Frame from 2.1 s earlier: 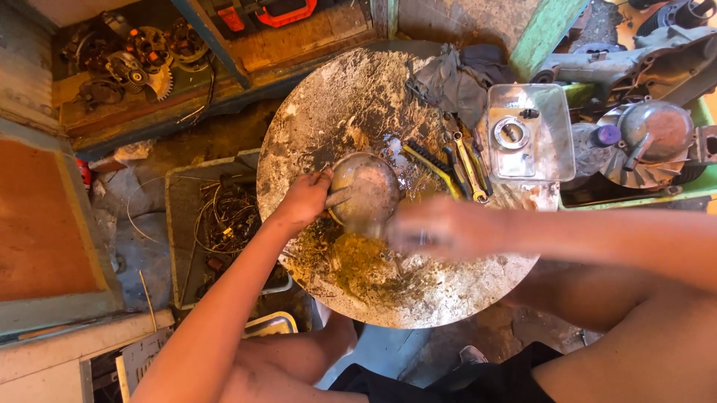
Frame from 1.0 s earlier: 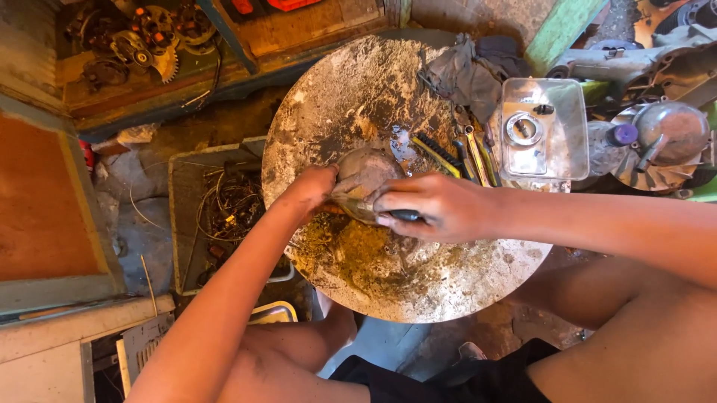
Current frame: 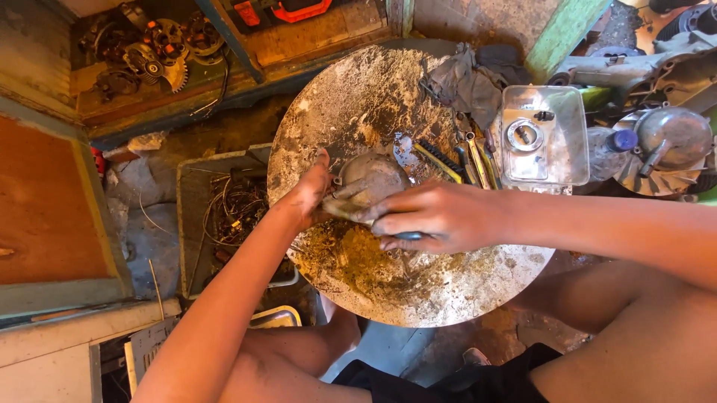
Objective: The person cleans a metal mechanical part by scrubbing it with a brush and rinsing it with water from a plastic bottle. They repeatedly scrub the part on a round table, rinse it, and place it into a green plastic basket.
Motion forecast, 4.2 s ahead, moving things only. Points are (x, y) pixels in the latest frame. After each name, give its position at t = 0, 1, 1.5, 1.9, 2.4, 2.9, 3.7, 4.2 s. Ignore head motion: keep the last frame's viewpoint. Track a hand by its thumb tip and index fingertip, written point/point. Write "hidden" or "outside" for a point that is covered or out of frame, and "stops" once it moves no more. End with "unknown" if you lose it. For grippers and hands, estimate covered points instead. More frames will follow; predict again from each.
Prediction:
black-handled paintbrush: (379, 223) (401, 181) (426, 134) (415, 150) (406, 157) (412, 156) (414, 165) (418, 172)
left hand: (320, 150)/(344, 181) (348, 150)/(350, 177) (355, 166)/(354, 179) (344, 156)/(355, 177) (349, 155)/(361, 170) (351, 160)/(362, 179) (348, 158)/(346, 170) (353, 163)/(346, 168)
right hand: (388, 250)/(385, 242) (395, 195)/(390, 190) (422, 135)/(421, 140) (411, 155)/(404, 156) (406, 168)/(399, 166) (408, 161)/(403, 160) (421, 182)/(417, 178) (423, 189)/(419, 181)

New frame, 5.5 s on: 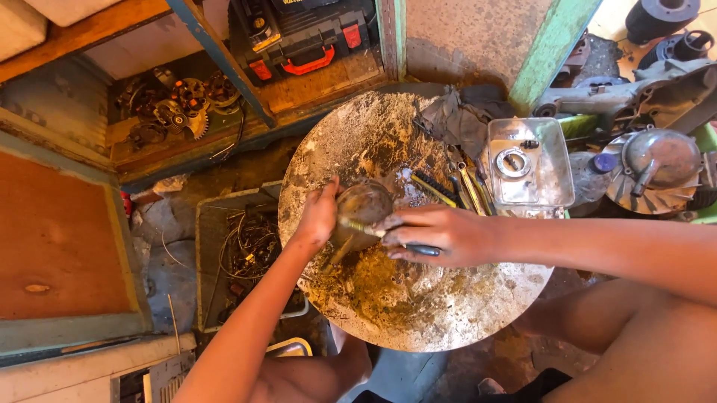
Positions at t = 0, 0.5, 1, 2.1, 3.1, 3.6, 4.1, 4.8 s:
round metal cover with spout: (362, 214) (364, 217) (366, 222) (351, 215) (320, 182) (302, 174) (299, 166) (323, 197)
black-handled paintbrush: (389, 236) (396, 212) (406, 203) (402, 202) (400, 225) (403, 199) (395, 188) (478, 94)
left hand: (344, 179)/(361, 202) (355, 190)/(357, 207) (365, 188)/(354, 197) (337, 169)/(339, 188) (276, 152)/(287, 165) (252, 155)/(269, 161) (246, 157)/(264, 158) (282, 166)/(298, 194)
right hand: (394, 256)/(390, 249) (406, 233)/(405, 227) (409, 216)/(405, 213) (407, 219)/(409, 218) (404, 245)/(407, 244) (407, 217)/(404, 215) (395, 204)/(394, 204) (473, 111)/(481, 117)

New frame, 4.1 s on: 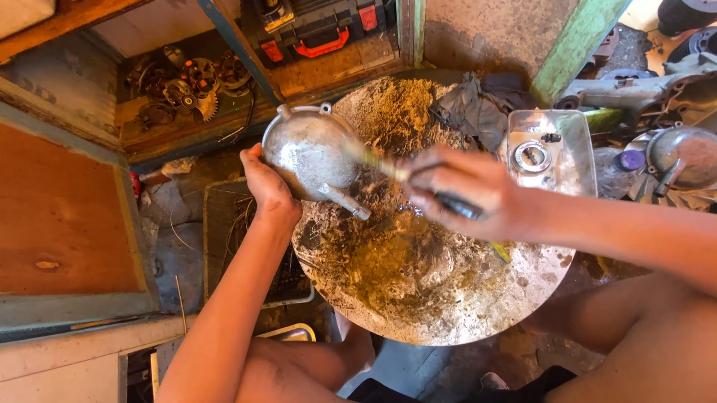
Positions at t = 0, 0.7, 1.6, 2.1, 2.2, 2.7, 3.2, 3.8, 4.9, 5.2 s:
round metal cover with spout: (311, 154) (335, 188) (373, 197) (377, 199) (378, 196) (377, 196) (374, 193) (372, 195) (345, 184) (361, 183)
black-handled paintbrush: (414, 182) (506, 86) (439, 150) (427, 137) (441, 124) (418, 200) (404, 238) (407, 209) (453, 160) (446, 229)
left hand: (258, 142)/(277, 145) (295, 153)/(310, 183) (364, 174)/(375, 184) (356, 171)/(363, 172) (357, 171)/(363, 175) (354, 173)/(359, 174) (362, 171)/(375, 185) (353, 177)/(359, 180) (349, 193)/(323, 205) (399, 249)/(373, 244)
right hand: (414, 199)/(412, 199) (500, 104)/(507, 111) (435, 160)/(427, 155) (443, 119)/(448, 125) (458, 101)/(459, 108) (418, 201)/(419, 203) (411, 258)/(411, 260) (414, 232)/(410, 231) (449, 156)/(441, 170) (408, 162)/(418, 202)

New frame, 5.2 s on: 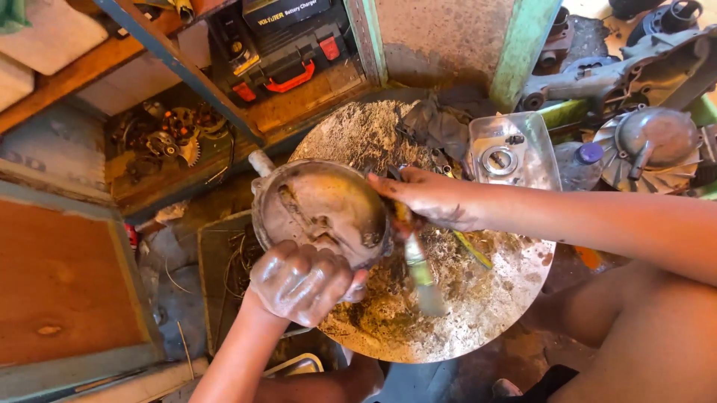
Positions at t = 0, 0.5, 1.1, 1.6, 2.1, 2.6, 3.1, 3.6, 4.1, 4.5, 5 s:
round metal cover with spout: (320, 213) (332, 156) (325, 196) (337, 198) (343, 200) (342, 197) (339, 192) (337, 191) (341, 193) (340, 195) (343, 199)
black-handled paintbrush: (411, 244) (416, 213) (501, 98) (502, 137) (399, 197) (371, 182) (376, 206) (376, 186) (377, 186) (374, 207) (371, 196)
left hand: (362, 272)/(339, 270) (315, 187)/(283, 154) (321, 207)/(316, 192) (320, 208)/(321, 197) (322, 205)/(327, 200) (310, 186)/(321, 180) (306, 180)/(308, 169) (316, 187)/(310, 167) (313, 191)/(308, 170) (317, 191)/(313, 171) (325, 191)/(318, 177)
right hand: (365, 185)/(381, 221) (382, 172)/(391, 188) (480, 118)/(480, 118) (496, 143)/(499, 139) (408, 200)/(399, 200) (370, 188)/(366, 187) (377, 215)/(376, 209) (382, 176)/(381, 183) (380, 182)/(375, 186) (388, 220)/(368, 228) (378, 215)/(374, 214)

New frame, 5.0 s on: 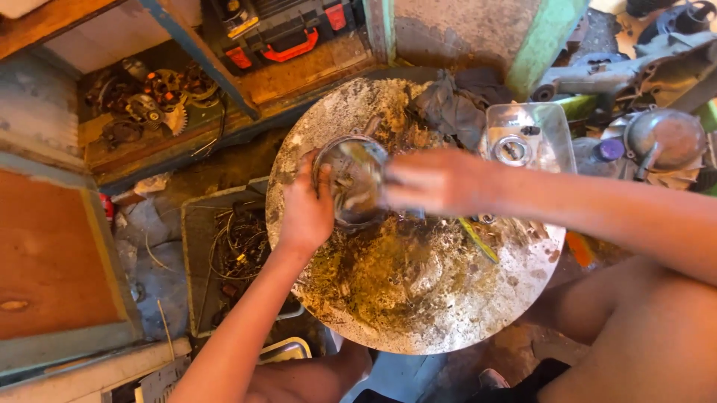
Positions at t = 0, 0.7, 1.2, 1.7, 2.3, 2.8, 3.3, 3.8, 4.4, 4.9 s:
round metal cover with spout: (353, 180) (357, 195) (358, 199) (357, 195) (360, 194) (355, 191) (361, 197) (353, 194) (344, 199) (350, 193)
black-handled paintbrush: (387, 179) (386, 185) (380, 222) (378, 207) (386, 186) (379, 197) (381, 161) (386, 174) (370, 196) (358, 204)
left hand: (336, 171)/(327, 154) (341, 179)/(335, 166) (334, 181)/(331, 169) (352, 179)/(340, 167) (342, 182)/(346, 170) (330, 174)/(326, 164) (336, 159)/(346, 153) (328, 160)/(333, 157) (326, 164)/(339, 155) (332, 161)/(333, 155)
right hand: (392, 200)/(388, 199) (409, 192)/(388, 186) (387, 237)/(368, 230) (403, 208)/(376, 208) (398, 195)/(379, 184) (376, 206)/(374, 209) (384, 166)/(381, 170) (386, 184)/(381, 182) (365, 204)/(349, 196) (383, 212)/(355, 197)

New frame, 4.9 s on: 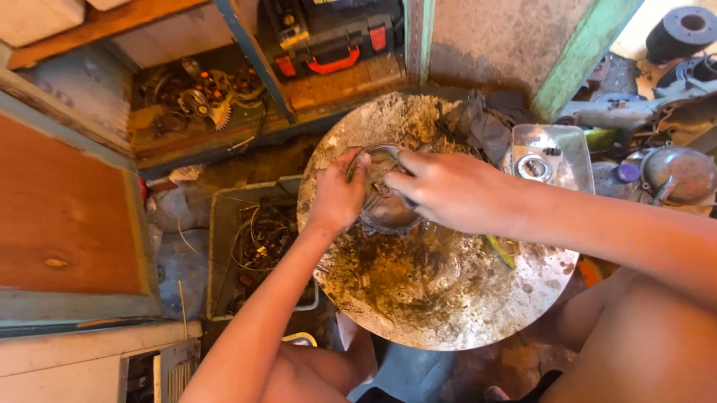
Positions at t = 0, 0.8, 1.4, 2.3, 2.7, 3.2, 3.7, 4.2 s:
round metal cover with spout: (387, 189) (386, 186) (377, 184) (366, 200) (378, 196) (384, 195) (385, 183) (380, 157)
black-handled paintbrush: (399, 194) (414, 176) (433, 185) (547, 130) (455, 159) (419, 185) (420, 178) (424, 163)
left hand: (375, 158)/(374, 155) (363, 151)/(360, 149) (362, 157)/(354, 144) (358, 173)/(346, 174) (365, 166)/(357, 168) (375, 171)/(365, 165) (377, 166)/(366, 156) (353, 139)/(348, 132)
right hand: (421, 203)/(396, 188) (426, 197)/(413, 182) (432, 197)/(432, 197) (534, 149)/(543, 149) (462, 168)/(447, 161) (426, 202)/(413, 185) (430, 201)/(420, 191) (432, 182)/(421, 177)

